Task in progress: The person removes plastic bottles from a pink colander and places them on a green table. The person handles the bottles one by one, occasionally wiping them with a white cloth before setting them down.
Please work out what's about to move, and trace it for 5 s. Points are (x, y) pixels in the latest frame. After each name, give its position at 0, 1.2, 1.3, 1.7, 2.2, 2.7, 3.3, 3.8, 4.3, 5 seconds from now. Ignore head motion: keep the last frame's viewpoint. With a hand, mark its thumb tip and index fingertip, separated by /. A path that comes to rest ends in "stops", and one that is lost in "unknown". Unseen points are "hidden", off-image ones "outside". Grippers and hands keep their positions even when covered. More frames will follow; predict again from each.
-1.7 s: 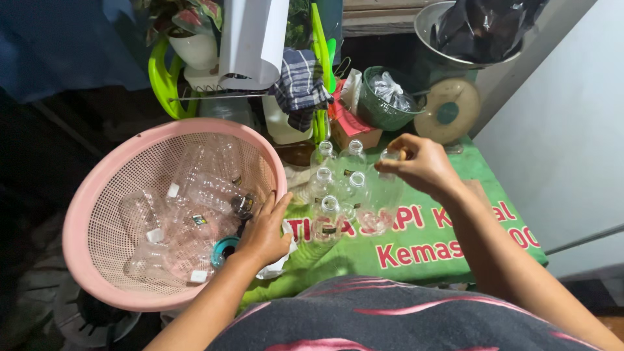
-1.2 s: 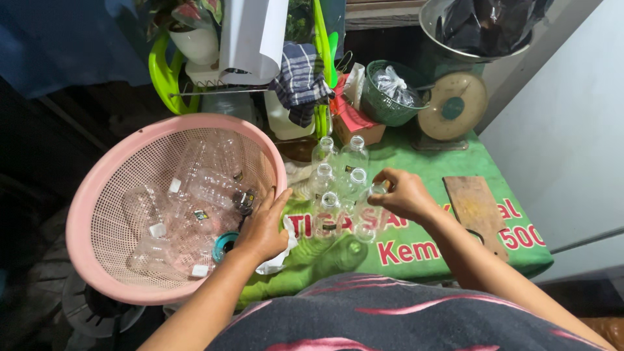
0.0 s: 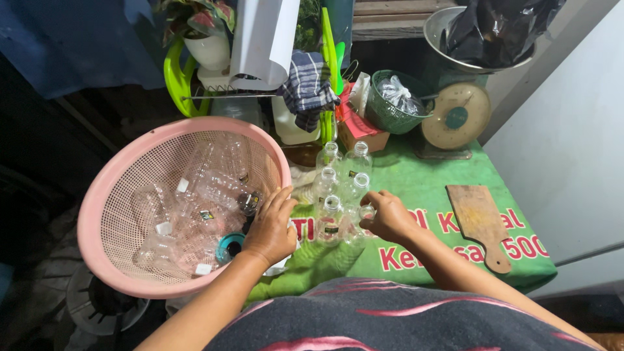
clear plastic bottle: (169, 260) (169, 260) (169, 260) (169, 260) (183, 263) (198, 239) (238, 211) (334, 163) (412, 139) (390, 160)
left hand: (288, 225)/(293, 202) (252, 219)/(248, 206) (229, 229)/(227, 214) (181, 272)/(187, 236) (179, 263)/(187, 238) (172, 269)/(172, 231) (220, 235)/(240, 199) (299, 214)/(295, 185) (352, 176)/(338, 144) (357, 168)/(341, 138)
right hand: (363, 224)/(364, 203) (306, 207)/(307, 195) (287, 212)/(285, 199) (234, 261)/(240, 243) (235, 253)/(240, 249) (238, 247)/(236, 231) (257, 165)/(254, 149) (364, 110)/(369, 103) (435, 107)/(449, 101) (394, 143)/(405, 135)

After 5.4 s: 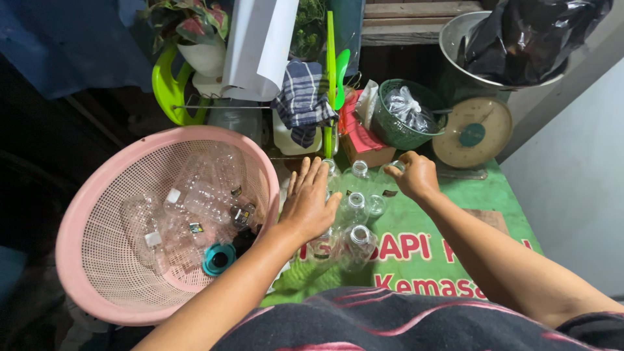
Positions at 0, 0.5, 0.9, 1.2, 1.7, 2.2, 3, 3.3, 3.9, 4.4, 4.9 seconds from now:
clear plastic bottle: (231, 173) (231, 173) (231, 173) (231, 173) (231, 173) (228, 193) (229, 197) (282, 174) (405, 181) (410, 213) (394, 214)
left hand: (338, 196)/(323, 163) (330, 200)/(316, 167) (290, 208)/(279, 176) (245, 221)/(237, 182) (195, 226)/(203, 189) (189, 225)/(195, 201) (167, 229)/(185, 195) (227, 221)/(240, 182) (344, 228)/(357, 187) (377, 220)/(381, 184) (371, 211)/(367, 183)
right hand: (386, 170)/(402, 160) (382, 165)/(399, 155) (292, 196)/(293, 189) (248, 223)/(243, 215) (222, 232)/(225, 202) (220, 232)/(228, 205) (215, 175)/(225, 163) (254, 138)/(262, 126) (410, 155)/(422, 140) (418, 205)/(420, 185) (404, 210)/(400, 194)

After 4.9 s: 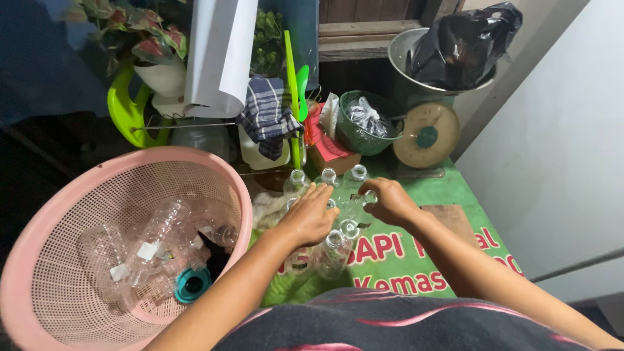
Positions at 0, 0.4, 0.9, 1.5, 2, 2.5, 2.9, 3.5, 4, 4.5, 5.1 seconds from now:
clear plastic bottle: (162, 231) (162, 231) (162, 231) (162, 231) (164, 237) (170, 227) (187, 211) (237, 167) (352, 174) (373, 226) (364, 246)
left hand: (336, 211)/(329, 186) (328, 213)/(321, 187) (316, 212)/(308, 185) (202, 234)/(184, 203) (143, 272)/(118, 236) (146, 262)/(129, 245) (134, 222)/(129, 219) (195, 178)/(184, 135) (292, 185)/(286, 154) (324, 207)/(321, 181) (323, 222)/(320, 197)
right hand: (367, 208)/(362, 193) (363, 212)/(355, 198) (339, 196)/(337, 174) (217, 243)/(212, 209) (197, 269)/(199, 248) (201, 270)/(204, 254) (180, 255)/(178, 230) (203, 193)/(188, 158) (345, 160)/(359, 134) (376, 221)/(373, 198) (381, 242)/(365, 232)

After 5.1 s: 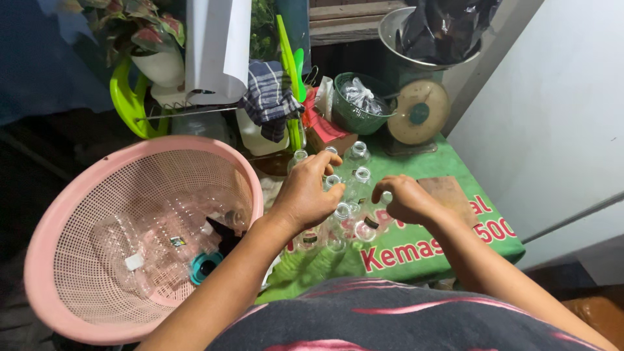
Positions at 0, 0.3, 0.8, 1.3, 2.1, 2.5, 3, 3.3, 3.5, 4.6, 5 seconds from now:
clear plastic bottle: (374, 216) (368, 222) (363, 227) (364, 226) (372, 218) stops
clear plastic bottle: (122, 250) (122, 250) (122, 250) (122, 250) (122, 250) (122, 250) (122, 250) (122, 250) (122, 250) (161, 285) (202, 277)
left hand: (341, 186)/(336, 164) (340, 188)/(335, 166) (338, 192)/(332, 171) (337, 194)/(332, 173) (278, 190)/(259, 155) (220, 209)/(192, 175) (137, 224)/(103, 193) (108, 232)/(77, 204) (102, 239)/(74, 211) (114, 269)/(109, 248) (143, 309)/(145, 274)
right hand: (392, 208)/(376, 200) (386, 213)/(369, 209) (384, 215)/(364, 214) (381, 215)/(363, 206) (286, 191)/(287, 154) (233, 208)/(232, 170) (168, 220)/(165, 183) (133, 225)/(135, 191) (118, 229)/(121, 195) (140, 252)/(138, 227) (156, 255)/(153, 234)

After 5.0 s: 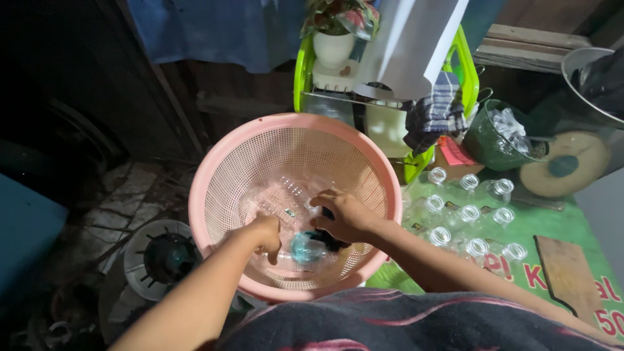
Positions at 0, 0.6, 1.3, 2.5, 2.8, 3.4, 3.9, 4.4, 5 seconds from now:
clear plastic bottle: (295, 249) (306, 225) (383, 178) (489, 199) (479, 207) (446, 227) (448, 199) (427, 199) (421, 198)
left hand: (273, 265)/(273, 232) (324, 235)/(309, 209) (399, 212)/(389, 171) (537, 256)/(520, 206) (555, 252)/(523, 203) (584, 233)/(521, 202) (562, 177)/(524, 174) (532, 170)/(489, 168) (524, 166)/(474, 163)
right hand: (314, 225)/(312, 203) (352, 232)/(350, 211) (481, 173)/(468, 168) (620, 170)/(600, 170) (607, 175)/(582, 175) (551, 174)/(531, 183) (535, 139)/(525, 142) (494, 117)/(497, 109) (491, 120)/(488, 120)

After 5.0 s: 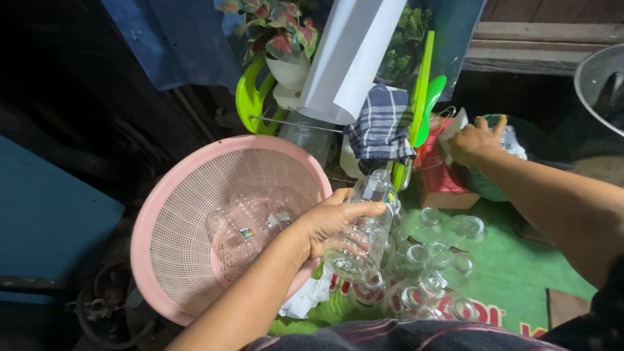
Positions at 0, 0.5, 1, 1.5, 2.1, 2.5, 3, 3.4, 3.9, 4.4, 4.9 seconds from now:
clear plastic bottle: (363, 226) (382, 235) (389, 259) (382, 274) (367, 284) (364, 285) (364, 276) (380, 256) (358, 225) stops
white tissue cloth: (452, 136) (477, 117) (456, 216) (460, 261) (507, 294) (509, 316) (475, 307) (463, 298) (426, 300) (454, 301) (451, 289)
left hand: (380, 208)/(365, 196) (404, 220)/(392, 203) (402, 273)/(407, 220) (383, 301)/(403, 234) (355, 320)/(390, 245) (344, 326)/(393, 254) (337, 308)/(389, 245) (361, 281)/(384, 210) (351, 205)/(356, 204) (350, 199)/(362, 203) (351, 203)/(360, 200)
right hand: (451, 142)/(454, 141) (504, 106)/(520, 93) (500, 201)/(494, 185) (478, 241)/(473, 226) (483, 257)/(473, 252) (471, 285)/(462, 266) (458, 278)/(461, 267) (439, 304)/(460, 276) (420, 316)/(426, 282) (447, 297)/(470, 287) (445, 302)/(456, 286)

